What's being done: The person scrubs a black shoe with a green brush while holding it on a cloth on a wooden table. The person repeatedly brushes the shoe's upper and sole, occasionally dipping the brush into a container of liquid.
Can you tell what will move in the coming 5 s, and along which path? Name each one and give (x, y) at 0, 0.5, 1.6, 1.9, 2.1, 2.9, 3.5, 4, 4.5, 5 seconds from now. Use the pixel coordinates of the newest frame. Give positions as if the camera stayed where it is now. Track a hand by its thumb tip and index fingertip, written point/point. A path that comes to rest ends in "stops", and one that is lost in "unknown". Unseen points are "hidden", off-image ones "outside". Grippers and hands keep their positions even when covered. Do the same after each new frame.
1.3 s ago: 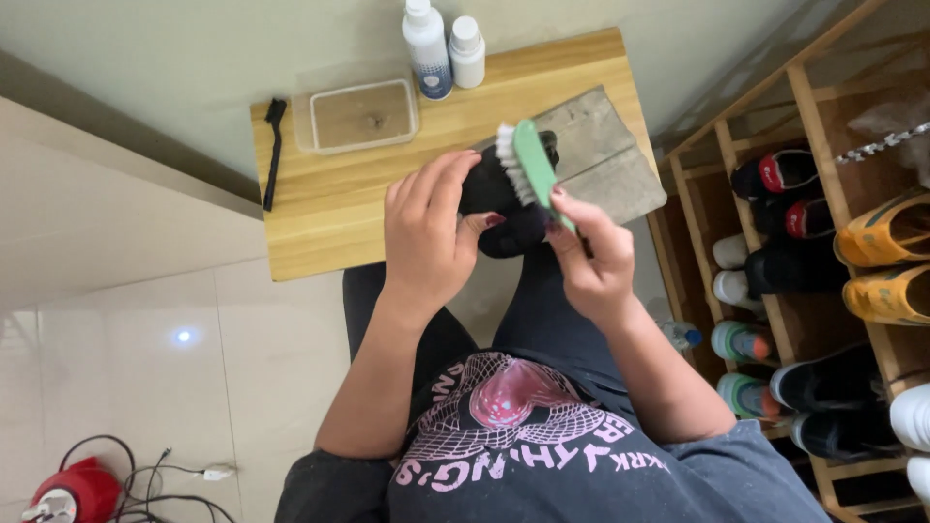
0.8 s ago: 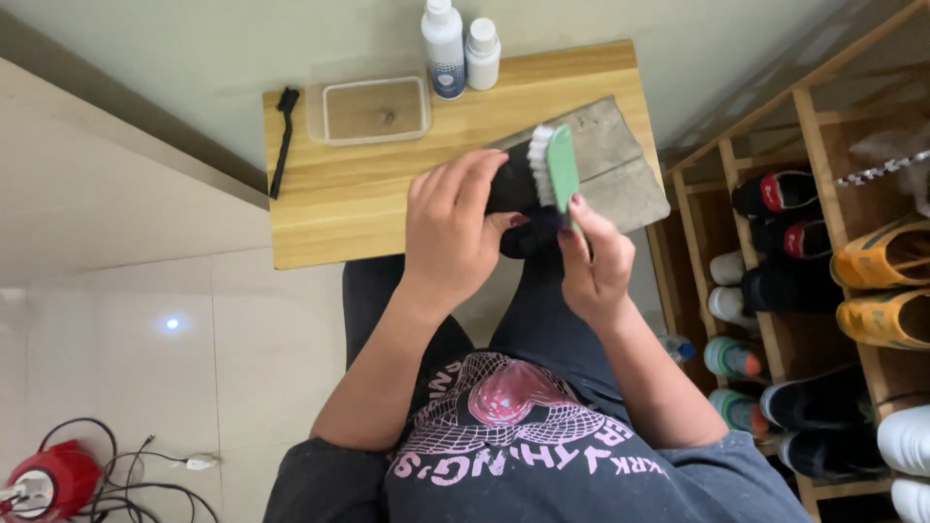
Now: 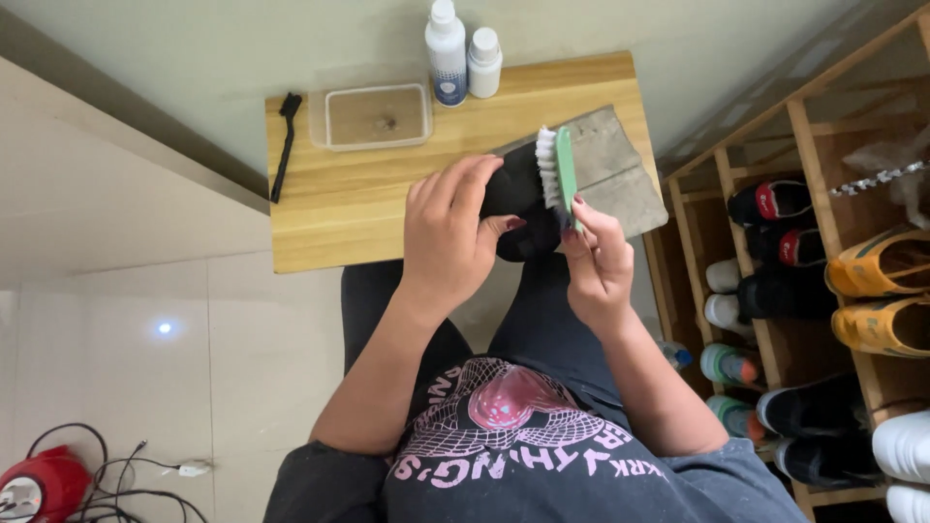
green scrub brush: (558, 170) (558, 166) (568, 198) (575, 197) (562, 209) (595, 186) (587, 173) (576, 196) (578, 201) (574, 195)
left hand: (526, 213)/(499, 156) (522, 212)/(499, 157) (503, 225)/(500, 172) (509, 229)/(505, 171) (514, 226)/(510, 169) (528, 240)/(523, 180) (522, 242)/(519, 184) (513, 231)/(504, 172) stops
right hand: (569, 227)/(570, 200) (567, 223)/(572, 196) (579, 206)/(573, 202) (600, 188)/(591, 181) (591, 187)/(588, 182) (611, 177)/(602, 176) (605, 167)/(596, 168) (593, 188)/(585, 187) (599, 180)/(590, 180) (594, 186)/(587, 181)

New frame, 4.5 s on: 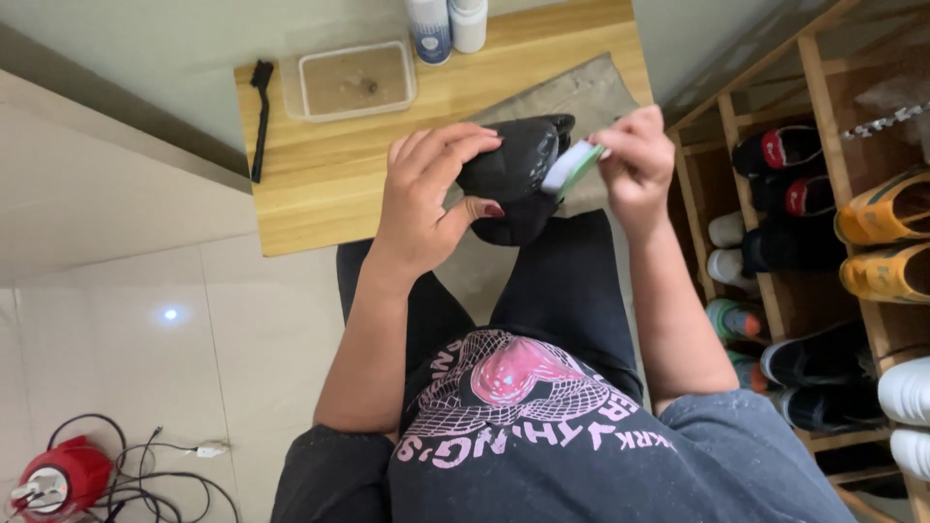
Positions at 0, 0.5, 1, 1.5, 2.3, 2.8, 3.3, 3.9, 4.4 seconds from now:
black shoe: (513, 174) (512, 178) (505, 176) (524, 166) (557, 149) (539, 146) (539, 149) (548, 155) (533, 152)
green scrub brush: (574, 167) (569, 160) (561, 159) (584, 144) (611, 111) (571, 148) (568, 133) (588, 107) (565, 130)
left hand: (512, 207)/(499, 141) (505, 210)/(494, 143) (494, 206)/(483, 144) (527, 203)/(498, 134) (560, 195)/(520, 121) (550, 182)/(512, 111) (551, 186)/(515, 114) (558, 197)/(522, 125) (547, 189)/(509, 118)
right hand: (596, 143)/(586, 144) (591, 150)/(583, 144) (583, 152)/(576, 148) (612, 132)/(600, 130) (624, 160)/(626, 135) (594, 187)/(606, 149) (593, 176)/(604, 138) (610, 157)/(614, 127) (589, 177)/(601, 138)

